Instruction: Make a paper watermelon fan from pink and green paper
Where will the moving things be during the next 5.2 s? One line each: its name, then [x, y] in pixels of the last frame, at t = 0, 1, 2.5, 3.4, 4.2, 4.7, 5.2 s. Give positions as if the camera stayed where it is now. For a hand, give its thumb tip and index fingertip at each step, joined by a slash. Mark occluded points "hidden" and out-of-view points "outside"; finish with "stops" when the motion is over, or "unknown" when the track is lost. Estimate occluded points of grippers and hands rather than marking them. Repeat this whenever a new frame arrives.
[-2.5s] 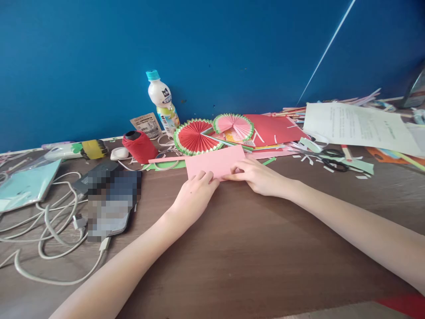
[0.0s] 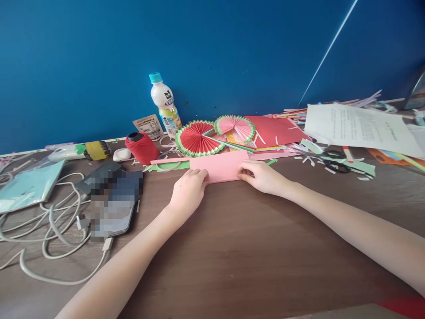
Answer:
left hand: [203, 180]/[206, 185] [201, 181]/[205, 182] [201, 182]/[204, 185] [201, 183]/[201, 187] [201, 179]/[209, 180] [203, 183]/[214, 181] [221, 196]/[215, 187]
right hand: [239, 175]/[240, 178] [237, 175]/[240, 177] [240, 175]/[248, 178] [241, 179]/[246, 178] [241, 173]/[249, 172] [244, 171]/[247, 176] [233, 194]/[215, 185]

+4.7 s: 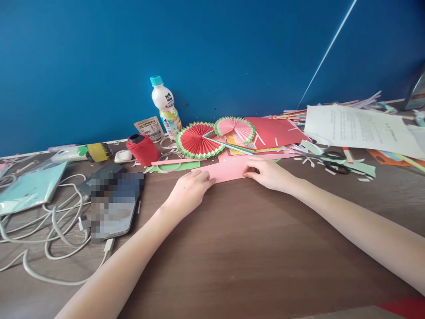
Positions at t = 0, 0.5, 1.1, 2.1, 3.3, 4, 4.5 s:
left hand: [204, 185]/[214, 182] [221, 198]/[215, 188] [220, 200]/[215, 182] [203, 181]/[206, 185] [200, 182]/[203, 186] [197, 181]/[205, 184] [218, 193]/[220, 181]
right hand: [244, 173]/[247, 178] [233, 196]/[215, 186] [242, 181]/[233, 181] [242, 176]/[245, 180] [241, 178]/[246, 179] [241, 174]/[246, 177] [242, 173]/[240, 177]

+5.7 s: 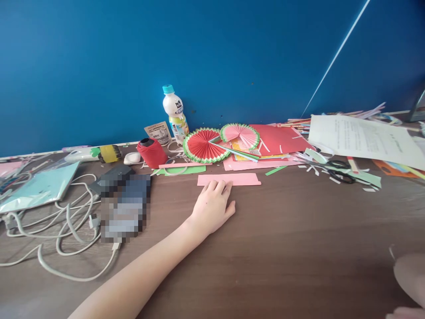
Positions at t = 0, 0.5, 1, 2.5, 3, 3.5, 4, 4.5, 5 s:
pink paper sheet: [228, 179] [228, 179] [228, 179] [226, 183] [224, 185] [223, 190] [226, 193] [227, 195] [228, 196]
left hand: [233, 202]/[231, 183] [233, 202]/[231, 183] [232, 202]/[231, 185] [219, 187]/[219, 190] [224, 187]/[220, 189] [222, 187]/[221, 193] [227, 190]/[226, 195] [228, 192]/[225, 196] [230, 193]/[226, 198]

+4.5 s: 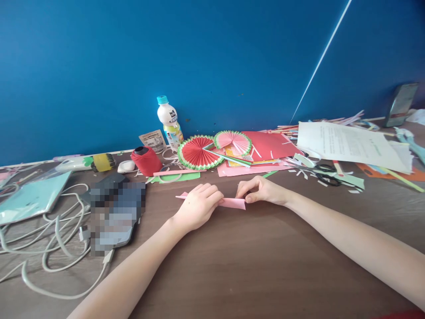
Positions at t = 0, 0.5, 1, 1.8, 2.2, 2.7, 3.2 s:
pink paper sheet: [220, 202] [221, 203] [222, 204] [220, 189] stops
left hand: [221, 199]/[219, 203] [223, 200]/[220, 205] [224, 201]/[221, 206] [216, 192]/[218, 191] [204, 190]/[207, 194] [206, 191]/[208, 196] [204, 191]/[208, 192]
right hand: [243, 203]/[237, 202] [243, 206]/[236, 204] [243, 207]/[236, 204] [236, 187]/[235, 192] [242, 184]/[242, 191] [238, 188]/[243, 192] [237, 187]/[243, 188]

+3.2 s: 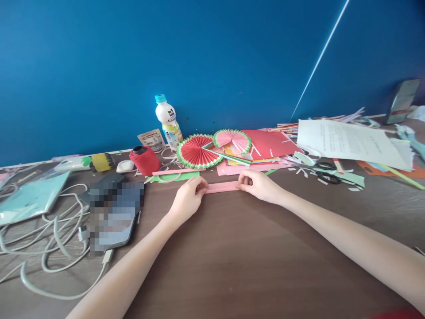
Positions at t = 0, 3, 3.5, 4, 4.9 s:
pink paper sheet: [222, 187] [214, 188] stops
left hand: [203, 190]/[207, 191] [223, 210]/[223, 192] [226, 210]/[225, 194] [226, 209]/[224, 192] [226, 210]/[224, 191]

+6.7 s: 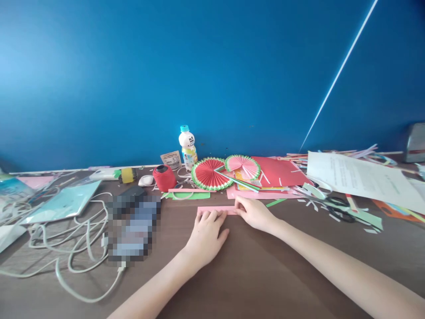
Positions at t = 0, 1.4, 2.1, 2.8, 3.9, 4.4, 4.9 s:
thin roll of double-sided tape: [183, 195] [205, 181] [216, 180] [218, 182] [212, 191] stops
narrow pink paper strip: [188, 191] [223, 191] hidden hidden [240, 185] stops
black-handled scissors: [338, 207] [338, 207] [338, 207] [338, 207] hidden hidden [327, 201]
left hand: [226, 229]/[228, 214] [205, 179]/[207, 181] [227, 185]/[228, 178] [229, 191]/[231, 180] [214, 181]/[217, 184] stops
right hand: [236, 210]/[238, 212] [231, 187]/[231, 191] [231, 187]/[221, 177] [229, 186]/[228, 180] unknown

